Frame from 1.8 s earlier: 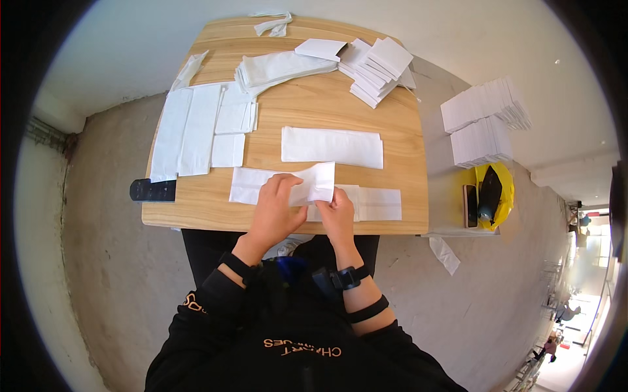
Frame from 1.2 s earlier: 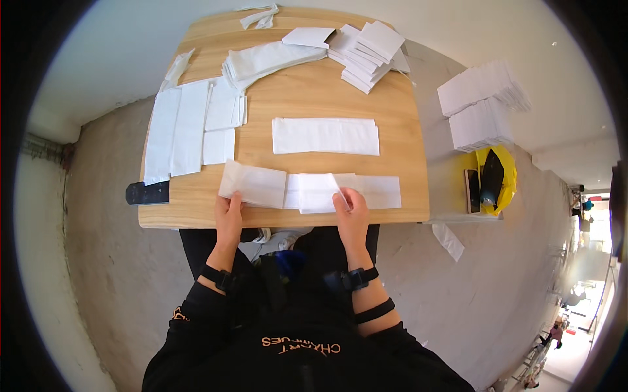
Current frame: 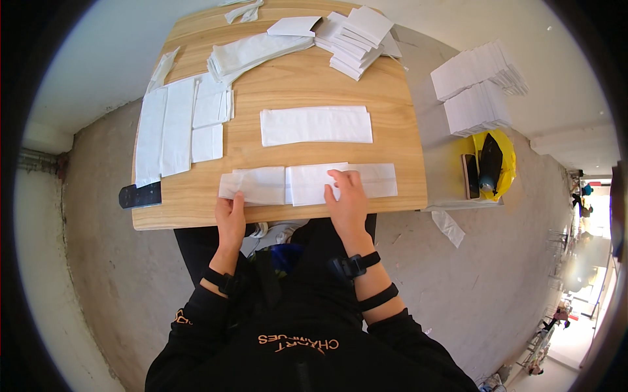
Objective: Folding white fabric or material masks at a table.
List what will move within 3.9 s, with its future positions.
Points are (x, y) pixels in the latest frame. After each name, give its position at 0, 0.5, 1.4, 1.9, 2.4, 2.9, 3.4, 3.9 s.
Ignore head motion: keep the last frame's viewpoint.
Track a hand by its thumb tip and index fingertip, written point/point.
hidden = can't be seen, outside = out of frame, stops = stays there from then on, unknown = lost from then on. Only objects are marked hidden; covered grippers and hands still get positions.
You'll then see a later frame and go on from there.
white fabric mask strip: (377, 180) (377, 180) (377, 180) (373, 179) (364, 175) (329, 178) (323, 184) (324, 184)
white fabric mask strip: (285, 186) (262, 188) (255, 187) stops
left hand: (239, 192)/(238, 182) (184, 210)/(174, 206) unknown
right hand: (331, 187)/(337, 172) (322, 192)/(326, 174) (384, 190)/(404, 181) (388, 181)/(391, 179) (362, 182)/(367, 178) (307, 196)/(312, 189) (346, 186)/(347, 173) (343, 187)/(346, 169)

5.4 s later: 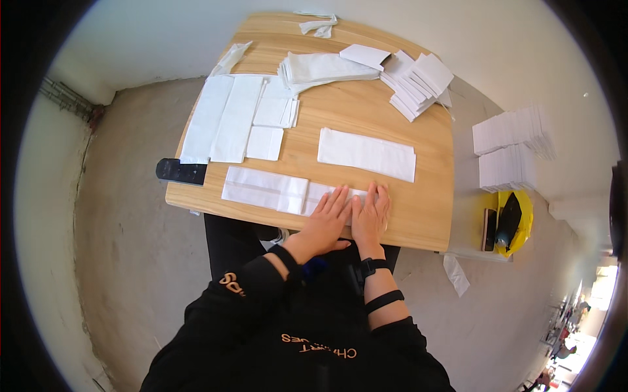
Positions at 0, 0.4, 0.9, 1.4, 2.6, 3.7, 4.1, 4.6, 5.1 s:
white fabric mask strip: (289, 194) (289, 191) (300, 195) (340, 199) (367, 209) stops
left hand: (344, 240)/(350, 196) (228, 191)/(212, 181) (283, 193)/(280, 188) (324, 220)/(315, 189) (316, 217)/(320, 211) (299, 205)/(294, 201) (291, 206)/(288, 202) (353, 219)/(351, 210) (333, 237)/(338, 229)
right hand: (355, 198)/(374, 184) (356, 197)/(376, 181) (329, 204)/(332, 191) (378, 199)/(375, 192) (420, 211)/(431, 202) (346, 210)/(344, 194) (337, 222)/(341, 190) (367, 195)/(367, 190) (373, 203)/(384, 191)

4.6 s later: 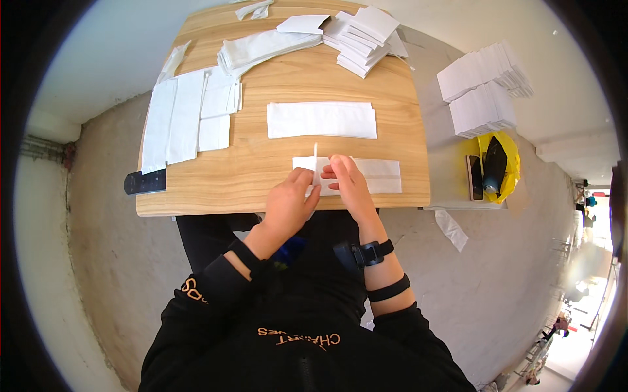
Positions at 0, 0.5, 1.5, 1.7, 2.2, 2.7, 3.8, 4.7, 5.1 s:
white fabric mask strip: (329, 174) (337, 174) (341, 164) stops
white fabric mask strip: (322, 119) (322, 119) (322, 119) (322, 119) (322, 119) (321, 120) (328, 126) (269, 174) (260, 178)
left hand: (316, 190)/(312, 181) (300, 213)/(303, 203) (317, 213)/(307, 166) (308, 213)/(308, 167) (297, 173)/(284, 139) unknown
right hand: (326, 162)/(327, 158) (339, 170)/(348, 156) (354, 178)/(361, 158) (351, 189)/(352, 169) (372, 144)/(372, 134) (371, 139)/(379, 136) (379, 139)/(375, 137) (317, 169)/(314, 170) (305, 181)/(304, 178)

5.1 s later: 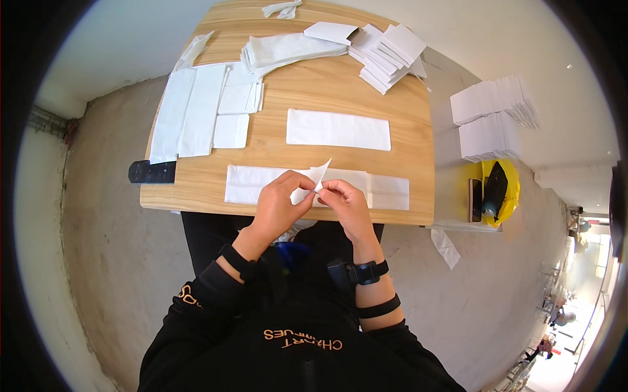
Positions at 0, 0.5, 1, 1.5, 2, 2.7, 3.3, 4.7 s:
white fabric mask strip: (277, 183) (274, 184) (274, 186) (275, 185) (296, 186) (317, 186) (318, 186) (294, 185)
left hand: (311, 193)/(310, 187) (305, 193)/(304, 189) (305, 195)/(305, 190) (303, 196)/(303, 191) (252, 185)/(254, 186) (271, 185)/(272, 183) (272, 188)/(272, 185) (328, 220)/(324, 173)
right hand: (320, 191)/(318, 188) (315, 193)/(314, 190) (313, 195)/(314, 190) (314, 197)/(315, 194) (340, 194)/(338, 194) (362, 193)/(366, 190) (360, 192)/(368, 180) (340, 194)/(346, 179)

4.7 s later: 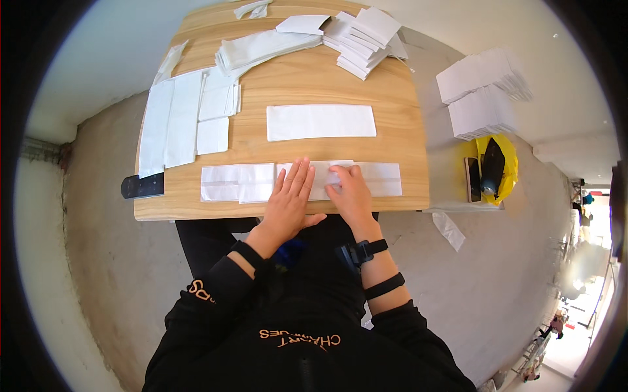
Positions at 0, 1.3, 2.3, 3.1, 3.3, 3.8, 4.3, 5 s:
white fabric mask strip: (380, 179) (382, 178) (336, 172) (329, 179) (329, 179) (333, 179) (318, 179) (318, 179)
left hand: (320, 213)/(309, 166) (308, 212)/(312, 170) (317, 193)/(311, 177) (313, 198)/(303, 182) (309, 202)/(299, 183) (323, 220)/(316, 169) (321, 219)/(316, 171) (240, 194)/(227, 180)
right hand: (330, 187)/(334, 171) (387, 179)/(390, 178) (321, 194)/(325, 185) (352, 184)/(353, 169) (353, 184)/(353, 170) (354, 183)/(355, 169) (314, 175)/(329, 155) (321, 172)/(338, 153)

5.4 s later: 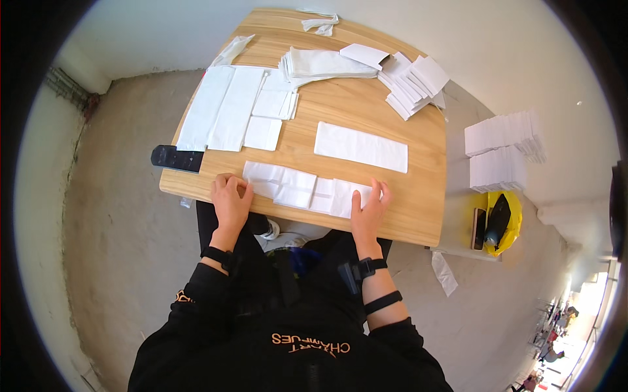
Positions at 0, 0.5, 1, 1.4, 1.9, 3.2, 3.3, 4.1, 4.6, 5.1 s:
white fabric mask strip: (296, 189) (312, 188) (364, 198) (363, 204) (364, 203) (368, 203) (366, 200) (371, 205) stops
left hand: (249, 186)/(241, 184) (343, 218)/(339, 199) (302, 206)/(295, 182) (313, 210)/(316, 203) (313, 210)/(315, 204) (328, 203)/(324, 200) (343, 207)/(337, 200) (330, 226)/(334, 185) (336, 233)/(339, 189) (325, 219)/(339, 191)
right hand: (356, 193)/(373, 179) (345, 191)/(342, 184) (416, 197)/(416, 189) (415, 209)/(416, 206) (411, 206)/(422, 198) (346, 196)/(350, 187) (358, 191)/(357, 189) (372, 202)/(383, 191) (378, 209)/(389, 195) (437, 257)/(441, 251)

